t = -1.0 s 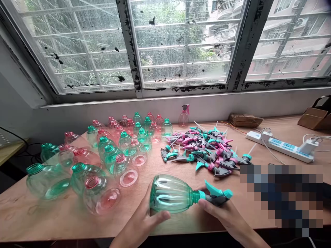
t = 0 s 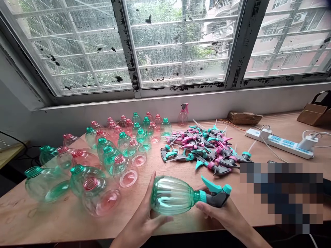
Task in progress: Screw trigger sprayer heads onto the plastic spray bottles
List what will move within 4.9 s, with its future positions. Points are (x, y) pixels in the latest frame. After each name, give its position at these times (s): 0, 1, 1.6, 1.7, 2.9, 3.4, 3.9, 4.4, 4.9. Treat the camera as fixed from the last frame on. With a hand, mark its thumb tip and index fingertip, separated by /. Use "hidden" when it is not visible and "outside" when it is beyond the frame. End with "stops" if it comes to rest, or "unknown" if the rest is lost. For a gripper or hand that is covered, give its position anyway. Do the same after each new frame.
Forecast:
left hand: (168, 212)/(152, 173) (167, 216)/(160, 178) (169, 213)/(161, 177) (168, 211)/(160, 177) (169, 215)/(157, 176) (171, 218)/(157, 175) (169, 216)/(158, 176) stops
right hand: (197, 201)/(197, 197) (201, 200)/(199, 193) (200, 198)/(198, 193) stops

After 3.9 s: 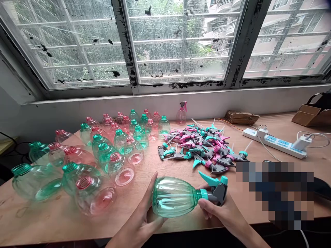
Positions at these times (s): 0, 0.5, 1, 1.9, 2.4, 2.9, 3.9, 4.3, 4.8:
left hand: (165, 216)/(155, 175) (166, 218)/(154, 175) (165, 216)/(153, 176) (165, 220)/(155, 177) (167, 216)/(155, 175) (165, 221)/(154, 175) (167, 226)/(159, 178) (166, 223)/(153, 176) (165, 224)/(158, 178)

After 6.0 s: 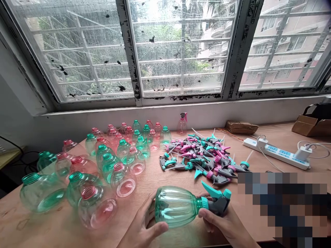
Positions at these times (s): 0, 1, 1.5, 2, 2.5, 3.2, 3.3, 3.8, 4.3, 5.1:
left hand: (166, 222)/(166, 188) (167, 228)/(155, 184) (169, 235)/(157, 185) (169, 235)/(156, 185) (168, 229)/(157, 185) (167, 231)/(155, 186) (165, 231)/(160, 187) (168, 233)/(155, 185) (168, 231)/(155, 185) (162, 228)/(159, 188)
right hand: (200, 208)/(198, 202) (202, 205)/(199, 199) (202, 207)/(198, 201) (202, 204)/(200, 200) (203, 207)/(200, 201) (201, 209)/(200, 204) (201, 209)/(200, 205) (202, 211)/(200, 206) (202, 211)/(199, 207) (202, 215)/(198, 206)

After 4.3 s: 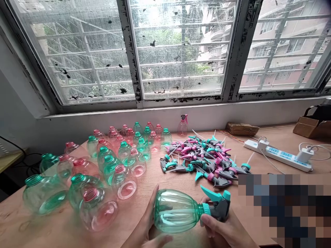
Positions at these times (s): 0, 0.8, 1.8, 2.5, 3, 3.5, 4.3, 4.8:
left hand: (170, 233)/(156, 187) (163, 230)/(160, 190) (165, 237)/(158, 190) (170, 237)/(162, 190) (168, 233)/(163, 191) (167, 234)/(160, 191) (168, 233)/(157, 188) (169, 234)/(157, 189)

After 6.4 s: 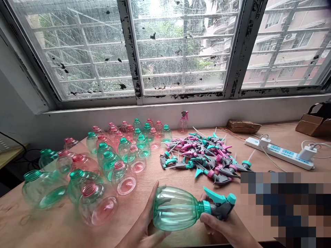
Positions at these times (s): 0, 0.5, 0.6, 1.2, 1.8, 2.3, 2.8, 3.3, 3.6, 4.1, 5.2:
left hand: (168, 226)/(156, 184) (168, 228)/(156, 184) (167, 231)/(156, 184) (166, 230)/(157, 186) (165, 236)/(156, 186) (166, 231)/(157, 185) (167, 236)/(156, 186) (167, 232)/(157, 185) (167, 228)/(157, 184) (166, 227)/(155, 185) (169, 236)/(155, 184)

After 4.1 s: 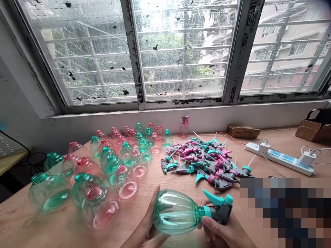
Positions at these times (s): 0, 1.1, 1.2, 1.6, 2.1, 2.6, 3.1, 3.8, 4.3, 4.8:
left hand: (168, 231)/(157, 189) (170, 239)/(157, 188) (169, 241)/(157, 188) (170, 239)/(157, 189) (169, 237)/(157, 190) (167, 230)/(157, 188) (168, 236)/(160, 192) (170, 233)/(158, 188) (168, 233)/(156, 189) (167, 229)/(157, 188)

